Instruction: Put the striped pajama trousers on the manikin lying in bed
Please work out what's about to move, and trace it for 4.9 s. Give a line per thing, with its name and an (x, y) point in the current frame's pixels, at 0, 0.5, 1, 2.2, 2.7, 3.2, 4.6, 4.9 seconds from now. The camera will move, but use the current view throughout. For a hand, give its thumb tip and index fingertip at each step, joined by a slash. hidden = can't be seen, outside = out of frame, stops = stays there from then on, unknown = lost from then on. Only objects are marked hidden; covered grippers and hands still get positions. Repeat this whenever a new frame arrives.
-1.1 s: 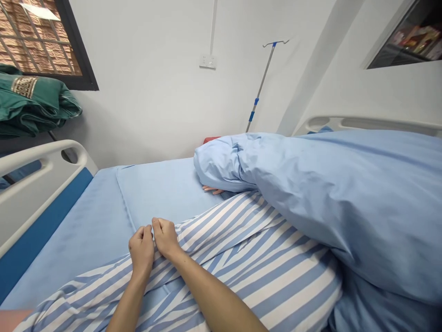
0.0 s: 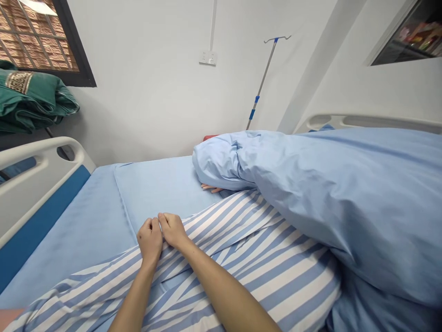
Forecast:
blue and white striped pajama trousers: (218, 267) (217, 263) (218, 261) (225, 258) (221, 259) (225, 259) (227, 257) (233, 254)
left hand: (155, 219)/(156, 232) (164, 211)/(163, 222) (169, 213)/(172, 224) (182, 206)/(185, 216) (182, 208)/(184, 220) (186, 208)/(185, 219) (199, 201)/(200, 212) (203, 192)/(204, 202)
right hand: (160, 214)/(162, 228) (170, 204)/(171, 218) (175, 202)/(177, 213) (187, 198)/(190, 211) (185, 196)/(189, 209) (196, 197)/(199, 210) (206, 193)/(210, 205) (209, 190)/(210, 203)

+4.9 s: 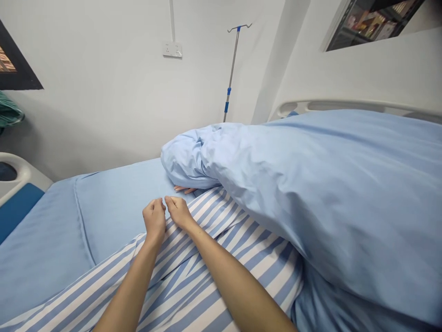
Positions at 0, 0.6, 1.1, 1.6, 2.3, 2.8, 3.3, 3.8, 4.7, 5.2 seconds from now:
left hand: (160, 200)/(161, 210) (167, 200)/(172, 210) (171, 202)/(174, 211) (179, 194)/(182, 204) (182, 195)/(185, 204) (183, 179)/(186, 186) (188, 189)/(192, 192) (190, 189)/(194, 192) (196, 186)/(202, 190) (193, 190)/(196, 198)
right hand: (166, 196)/(170, 209) (170, 193)/(173, 204) (176, 192)/(180, 204) (181, 185)/(183, 197) (183, 187)/(184, 197) (190, 181)/(189, 192) (191, 179)/(190, 189) (195, 181)/(198, 192) (200, 176)/(202, 186) (200, 179)/(203, 188)

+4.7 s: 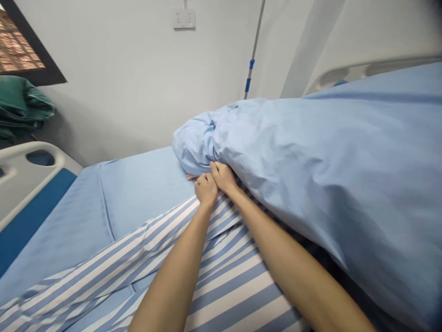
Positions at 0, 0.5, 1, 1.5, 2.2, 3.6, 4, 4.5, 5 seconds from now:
blue and white striped pajama trousers: (197, 256) (191, 253) (187, 252) (176, 261) (154, 274) (145, 286) (162, 276) (158, 279) (152, 284)
left hand: (203, 173)/(209, 178) (198, 177)/(201, 187) (19, 252)/(12, 275) (41, 270)/(42, 287) (41, 273)/(54, 276) (55, 260)/(63, 271) (58, 256)/(59, 273) (68, 244)/(73, 257) (77, 244)/(83, 255)
right hand: (207, 162)/(209, 173) (207, 166)/(211, 176) (206, 165)/(206, 176) (201, 174)/(205, 181) (35, 264)/(40, 282) (48, 254)/(58, 270) (58, 248)/(62, 266) (71, 235)/(74, 252) (64, 235)/(73, 250)

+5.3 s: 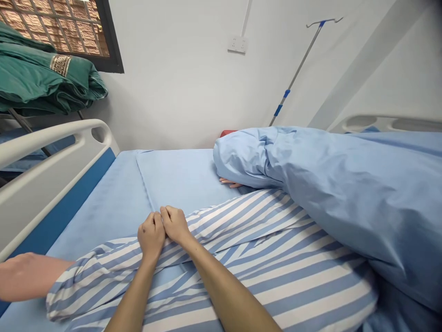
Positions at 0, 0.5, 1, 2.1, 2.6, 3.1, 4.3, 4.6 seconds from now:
blue and white striped pajama trousers: (231, 259) (241, 256) (240, 251) (250, 252) (242, 252) (245, 251) (250, 246) (251, 246)
left hand: (157, 213)/(159, 224) (165, 203)/(166, 214) (170, 206)/(172, 217) (182, 192)/(183, 203) (187, 201)/(189, 210) (190, 201)/(191, 212) (208, 194)/(211, 205) (210, 195)/(212, 206)
right hand: (161, 204)/(165, 218) (171, 200)/(170, 215) (175, 197)/(178, 210) (191, 194)/(189, 208) (192, 194)/(194, 205) (200, 195)/(204, 208) (216, 186)/(218, 198) (221, 181)/(225, 194)

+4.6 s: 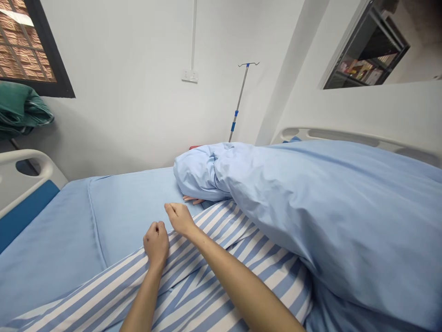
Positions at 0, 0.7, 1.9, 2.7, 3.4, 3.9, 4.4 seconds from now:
blue and white striped pajama trousers: (199, 274) (207, 268) (205, 271) (208, 265) (208, 264) (214, 261) (210, 262)
left hand: (160, 223)/(161, 235) (169, 206)/(170, 215) (179, 214)/(179, 225) (193, 206)/(195, 218) (195, 207)/(195, 217) (202, 188)/(205, 196) (204, 197)/(207, 204)
right hand: (167, 206)/(173, 219) (177, 206)/(178, 220) (188, 204)/(193, 217) (195, 199)/(200, 212) (197, 197)/(199, 211) (208, 190)/(209, 203) (207, 188)/(204, 200)

